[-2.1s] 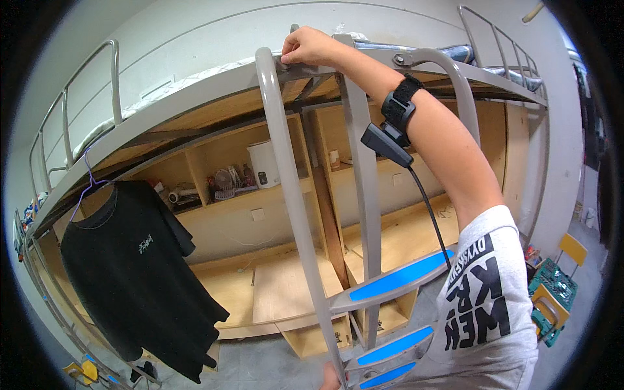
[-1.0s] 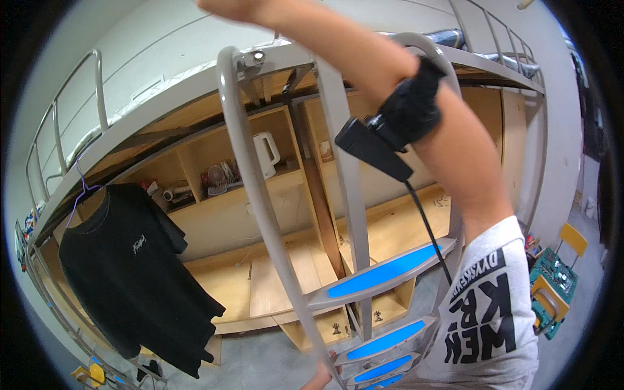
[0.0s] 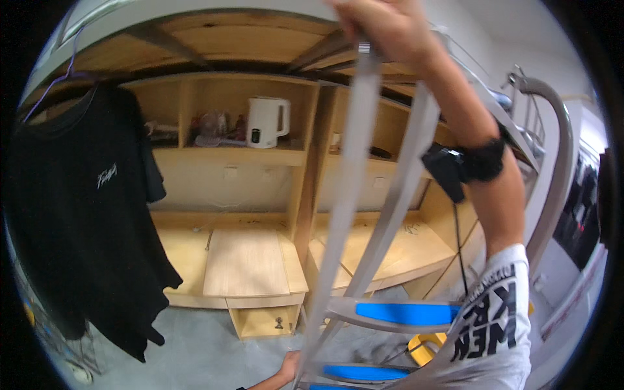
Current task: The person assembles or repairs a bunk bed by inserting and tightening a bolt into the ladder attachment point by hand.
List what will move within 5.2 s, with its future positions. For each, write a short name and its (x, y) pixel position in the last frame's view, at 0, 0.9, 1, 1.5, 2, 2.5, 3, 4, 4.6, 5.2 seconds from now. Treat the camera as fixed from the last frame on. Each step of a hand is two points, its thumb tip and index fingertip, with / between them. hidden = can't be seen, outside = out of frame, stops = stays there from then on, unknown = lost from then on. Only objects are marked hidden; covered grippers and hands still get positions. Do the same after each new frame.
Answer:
grey metal ladder with blue steps: (408, 314) (392, 281) (370, 279) (388, 280) (397, 284) (401, 283) (400, 278) (398, 278) (397, 278) (413, 286)
silver bolt: hidden hidden hidden hidden hidden hidden hidden (460, 78) (469, 76) outside
left hand: (302, 351)/(307, 360) (296, 348)/(295, 350) (292, 348)/(292, 353) (291, 345)/(294, 349) (296, 349)/(300, 355) (298, 350)/(304, 356) (298, 348)/(305, 353) (272, 348)/(275, 356) (269, 356)/(269, 364) (363, 381)/outside
right hand: outside/(366, 34) (335, 7)/(345, 25) outside/(373, 3) (461, 80)/(454, 70) (462, 77)/(462, 70) (462, 80)/(465, 75) (463, 82)/(461, 74) (470, 75)/(473, 74) (481, 77)/(484, 71) (363, 389)/(360, 379)

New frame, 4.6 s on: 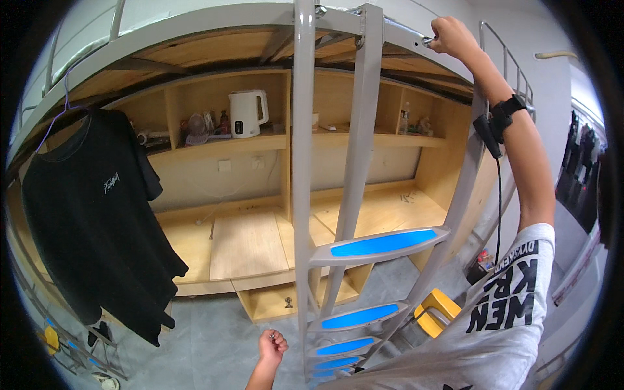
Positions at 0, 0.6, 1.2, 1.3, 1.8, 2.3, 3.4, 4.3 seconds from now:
silver bolt: (320, 11) (320, 11) (320, 11) (320, 11) (321, 11) (323, 1) (513, 135) hidden
silver bolt: (427, 41) (347, 363) (317, 358) (315, 359) (293, 361) hidden hidden hidden
left hand: (271, 329)/(272, 337) (347, 344)/(352, 357) (324, 343)/(320, 356) (325, 344)/(319, 357) (296, 344)/(292, 359) (280, 309)/(287, 314) (312, 310)/(304, 307) (298, 307)/(291, 315)
right hand: (439, 39)/(442, 34) (348, 353)/(346, 343) (332, 214)/(336, 203) (353, 38)/(352, 40) (326, 15)/(326, 10) (328, 12)/(327, 7) (516, 142)/(500, 144) (445, 215)/(434, 215)

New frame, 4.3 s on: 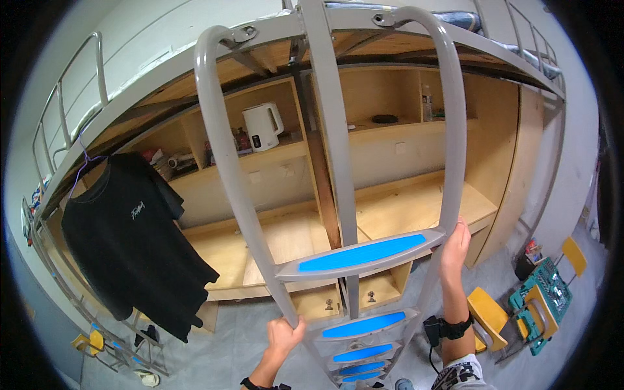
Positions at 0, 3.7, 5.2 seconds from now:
grey metal ladder with blue steps: (363, 254) (375, 315) (363, 250)
left hand: (301, 315)/(296, 322) (296, 286)/(287, 293) (305, 311)/(298, 314)
right hand: (462, 218)/(449, 218) (466, 166)/(451, 175) (460, 211)/(447, 219)

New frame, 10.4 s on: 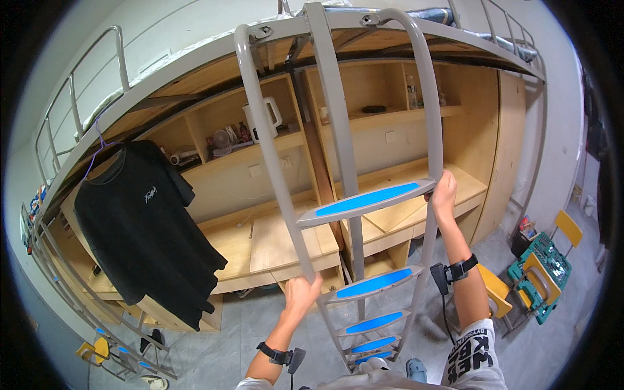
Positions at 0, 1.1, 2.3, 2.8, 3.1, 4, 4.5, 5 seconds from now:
grey metal ladder with blue steps: (367, 200) (368, 203) (367, 205) (363, 203) (366, 205) (351, 199) stops
silver bolt: hidden hidden hidden hidden hidden (281, 293) (270, 304) (270, 144)
left hand: (319, 274)/(312, 281) (323, 277)/(317, 280) (327, 280)/(320, 283) (324, 282)/(319, 286) (327, 284)/(321, 286) (257, 283)/(277, 267) (251, 287)/(266, 274) (292, 283)/(291, 276)
right hand: (447, 169)/(437, 179) (418, 14)/(424, 16) (381, 16)/(382, 14) (377, 17)/(376, 12) (377, 16)/(381, 4) (291, 291)/(285, 281) (271, 295)/(267, 288) (267, 146)/(265, 137)

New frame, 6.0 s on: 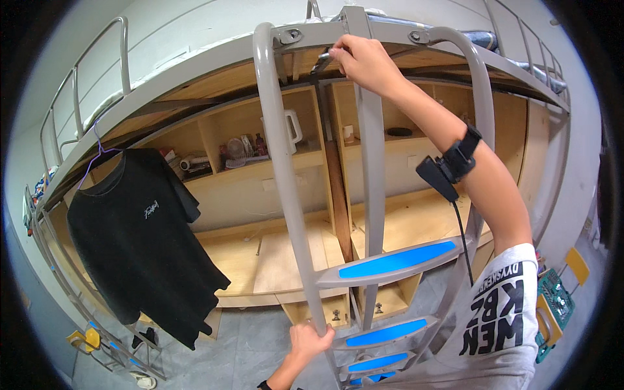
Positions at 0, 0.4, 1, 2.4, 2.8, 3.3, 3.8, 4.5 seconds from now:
silver bolt: (323, 59) (298, 32) (295, 33) (294, 30) (288, 32) (307, 30) (300, 26) (297, 29)
right hand: (332, 48)/(336, 50) (302, 26)/(309, 25) (298, 27)/(306, 24) (296, 27)/(301, 34) (291, 25)/(299, 33) (304, 30)/(306, 17) (298, 24)/(301, 21) (297, 29)/(295, 20)

